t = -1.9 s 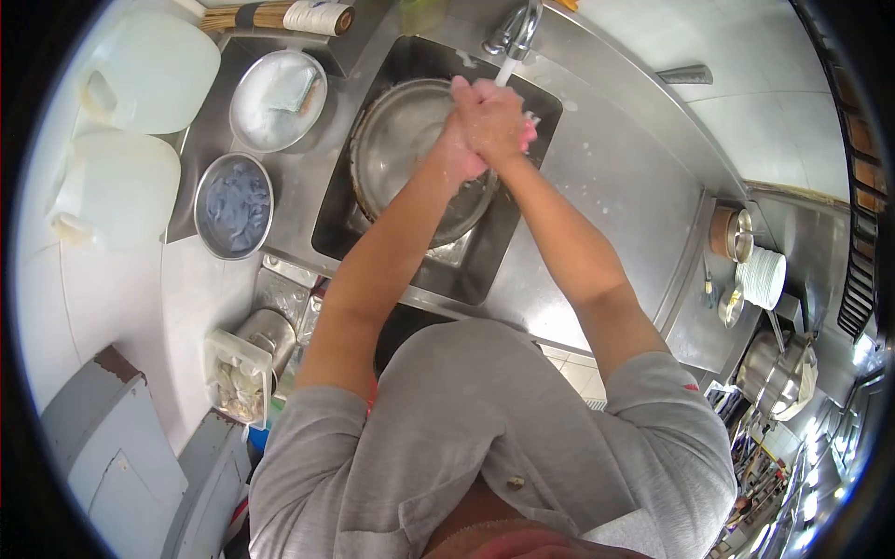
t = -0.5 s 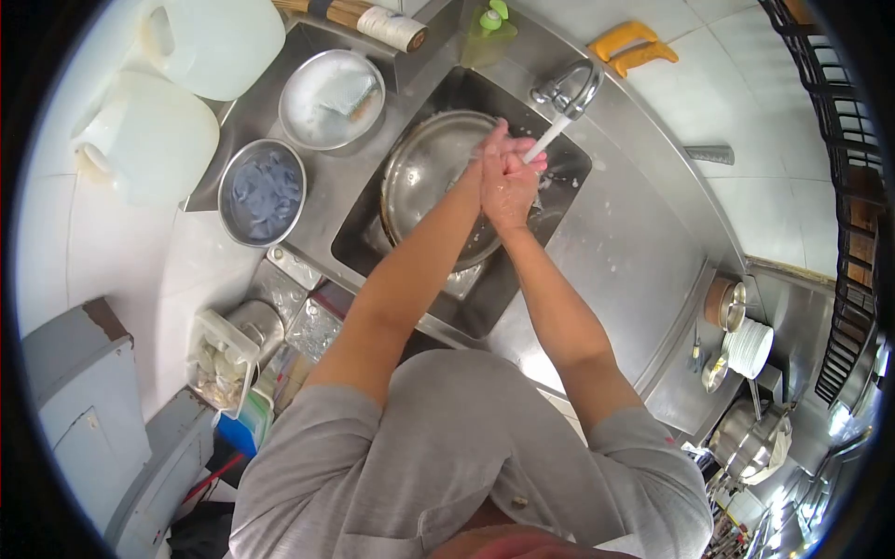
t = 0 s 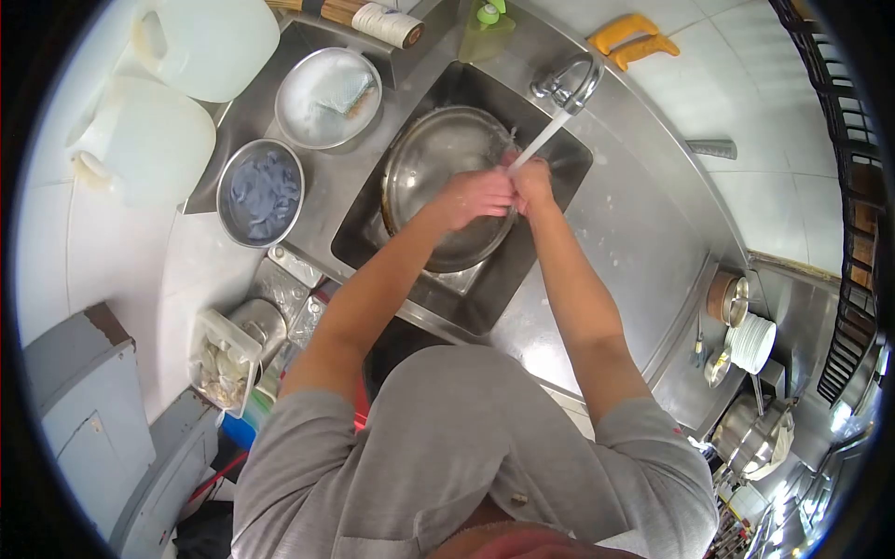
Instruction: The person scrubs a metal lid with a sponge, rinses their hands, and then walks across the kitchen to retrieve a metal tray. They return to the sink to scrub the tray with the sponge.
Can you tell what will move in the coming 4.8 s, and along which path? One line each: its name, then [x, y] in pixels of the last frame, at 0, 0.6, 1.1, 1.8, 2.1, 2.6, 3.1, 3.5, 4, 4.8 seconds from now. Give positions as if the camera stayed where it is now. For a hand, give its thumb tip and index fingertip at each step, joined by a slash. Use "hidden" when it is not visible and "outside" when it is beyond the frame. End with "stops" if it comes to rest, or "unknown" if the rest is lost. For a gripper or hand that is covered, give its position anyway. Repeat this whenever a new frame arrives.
left hand: [492, 170]/[505, 180] [491, 149]/[510, 149] [522, 133]/[545, 156] [453, 194]/[462, 195] [497, 159]/[513, 156] [389, 205]/[374, 204] [499, 174]/[504, 184] [571, 237]/[580, 264] [583, 498]/[590, 488] [598, 523]/[600, 517]
right hand: [516, 147]/[498, 157] [505, 138]/[485, 143] [531, 120]/[521, 136] [485, 166]/[477, 172] [508, 148]/[496, 148] [557, 116]/[554, 114] [563, 88]/[552, 102] [565, 280]/[570, 271] [552, 480]/[552, 473] [512, 544]/[508, 541]

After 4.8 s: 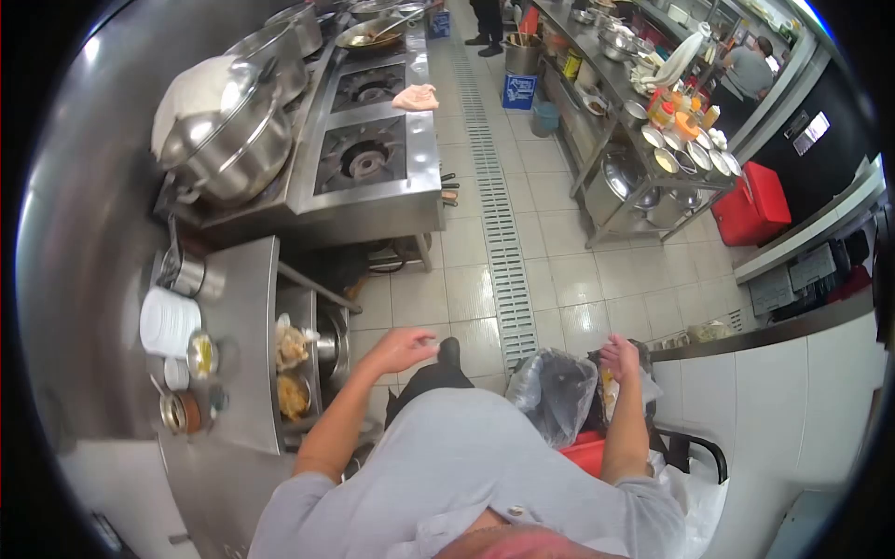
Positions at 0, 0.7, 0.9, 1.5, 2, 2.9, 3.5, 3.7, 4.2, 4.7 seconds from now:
blue-green sponge: hidden hidden hidden hidden hidden hidden [451, 36] [473, 28] [470, 4] [463, 47]
left hand: [435, 350]/[433, 338] [519, 103]/[513, 102] [510, 83]/[503, 84] [487, 31]/[481, 31] [437, 30]/[431, 30] [395, 34]/[388, 33] [449, 35]/[444, 35] [470, 27]/[466, 29] [471, 4]/[467, 5] [471, 48]/[467, 52]
right hand: [610, 341]/[610, 339] [596, 249]/[601, 255] [596, 148]/[600, 155] [559, 116]/[561, 120] [536, 83]/[537, 87] [526, 78]/[526, 81] [529, 65]/[528, 70] [507, 29]/[510, 32] [478, 5]/[472, 7] [470, 47]/[467, 53]

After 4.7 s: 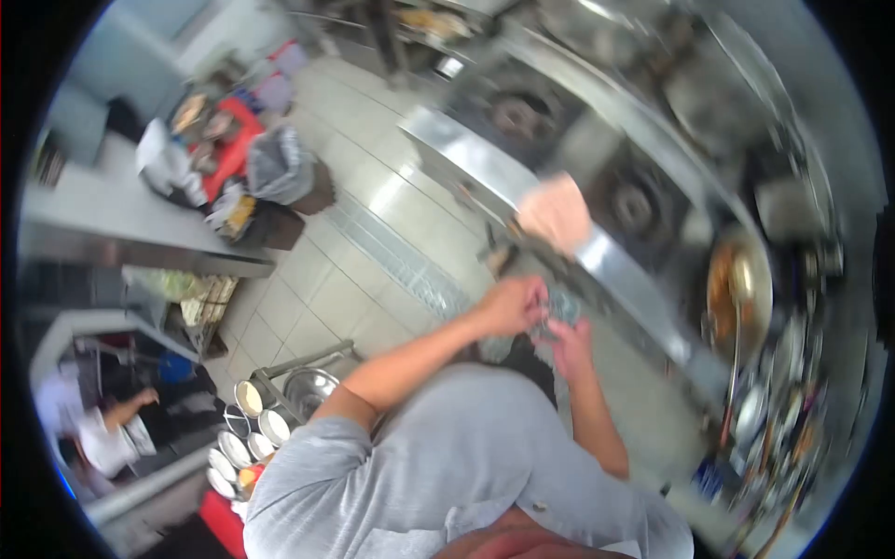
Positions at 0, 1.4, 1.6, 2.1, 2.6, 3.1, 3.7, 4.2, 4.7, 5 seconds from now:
blue-green sponge: [559, 306] outside outside outside outside outside outside outside outside outside
left hand: [542, 312]/[538, 297] [270, 13]/[271, 14] [256, 9]/[257, 12] outside outside outside stops
right hand: [551, 321]/[547, 308] outside outside outside outside outside outside outside outside outside

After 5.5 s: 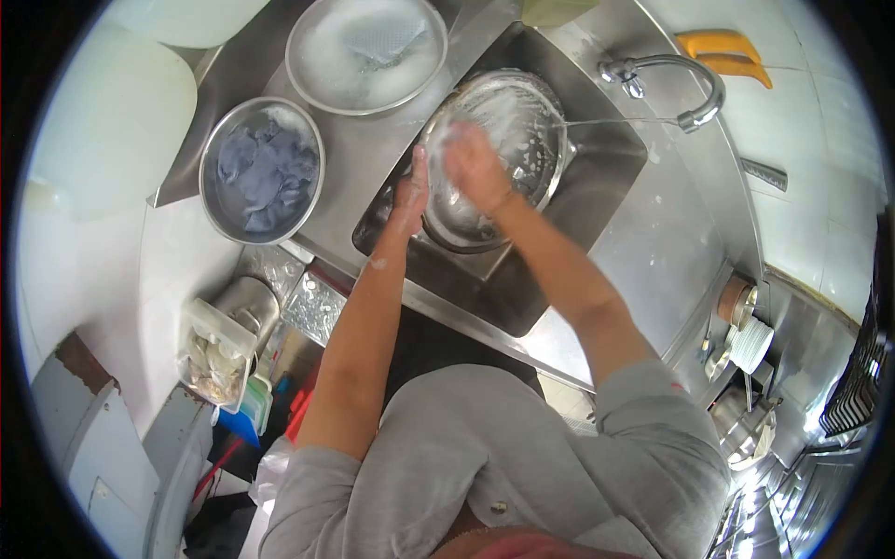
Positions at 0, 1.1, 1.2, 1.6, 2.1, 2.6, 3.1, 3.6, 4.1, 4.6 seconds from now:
blue-green sponge: [453, 137] [441, 134] [441, 129] [522, 80] [565, 146] [563, 154] [471, 236] [487, 207] [453, 180] [480, 90]
left hand: [419, 147]/[421, 177] [419, 148]/[433, 178] [420, 149]/[432, 178] [428, 148]/[429, 179] [438, 150]/[437, 178] [439, 151]/[436, 178] [437, 149]/[427, 172] [439, 144]/[428, 169] [422, 136]/[435, 160] [419, 144]/[435, 174]
right hand: [447, 156]/[449, 146] [438, 167]/[444, 149] [445, 167]/[443, 147] [517, 101]/[513, 86] [561, 156]/[563, 154] [553, 167]/[555, 170] [488, 221]/[480, 214] [472, 238]/[481, 209] [457, 221]/[438, 197] [481, 104]/[479, 99]

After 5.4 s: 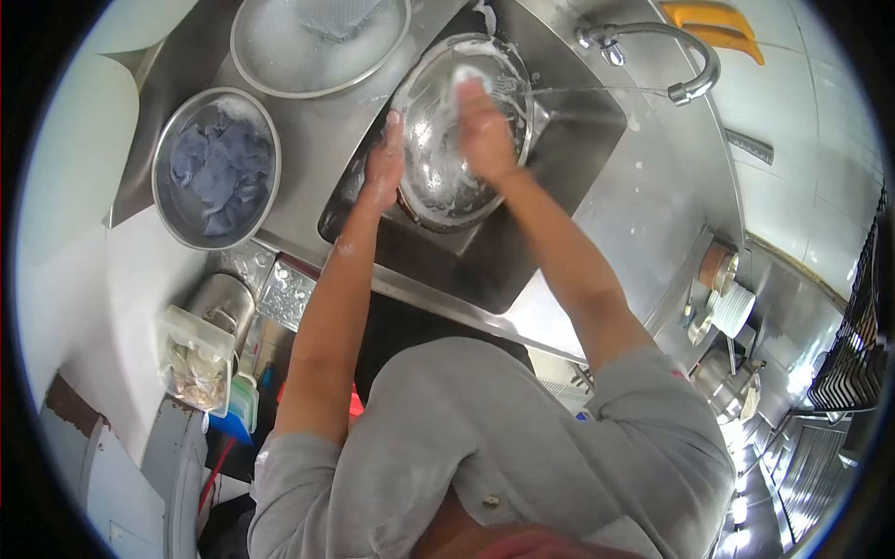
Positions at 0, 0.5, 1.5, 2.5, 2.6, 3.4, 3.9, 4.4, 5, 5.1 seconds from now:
round metal lid: [460, 133] [463, 130] [462, 128] [462, 130] [461, 130] [459, 147] [453, 142] [450, 148] [455, 124] [457, 126]
blue-green sponge: [470, 81] [517, 105] [450, 71] [526, 151] [510, 179] [500, 166] [504, 171] [457, 85] [506, 93] [503, 96]
left hand: [393, 114]/[399, 135] [400, 111]/[399, 141] [398, 112]/[406, 148] [400, 112]/[404, 146] [401, 111]/[407, 143] [412, 160]/[404, 172] [390, 189]/[390, 179] [391, 195]/[394, 179] [425, 199]/[427, 177] [433, 212]/[433, 190]
right hand: [475, 110]/[474, 83] [510, 117]/[511, 98] [457, 86]/[443, 70] [519, 161]/[517, 163] [508, 186]/[504, 185] [496, 172]/[504, 157] [499, 171]/[509, 160] [459, 99]/[453, 72] [507, 103]/[510, 92] [504, 109]/[507, 91]

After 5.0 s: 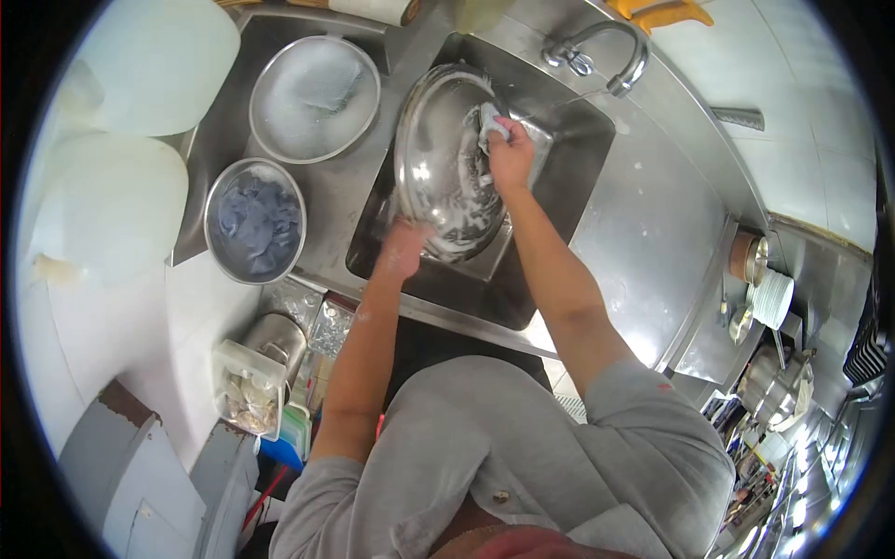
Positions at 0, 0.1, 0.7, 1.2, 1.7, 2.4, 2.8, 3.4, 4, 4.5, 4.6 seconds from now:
blue-green sponge: [491, 126] [486, 130] [438, 175] [459, 108] [424, 139] [410, 156] [450, 105] [493, 120] [476, 118] [493, 104] [475, 111]
left hand: [435, 231]/[436, 212] [442, 241]/[441, 223] [401, 207]/[400, 210] [400, 207]/[404, 205] [408, 205]/[410, 197] [412, 214]/[416, 202] [408, 208]/[411, 200] [408, 207]/[412, 202] [407, 211]/[410, 211] [410, 208]/[413, 203] [411, 205]/[414, 201]
right hand: [493, 135]/[495, 124] [490, 141]/[490, 125] [458, 186]/[452, 161] [456, 137]/[449, 116] [436, 157]/[428, 142] [405, 186]/[410, 186] [441, 127]/[443, 124] [474, 149]/[479, 134] [480, 134]/[477, 126] [471, 131]/[471, 112] [459, 135]/[459, 119]

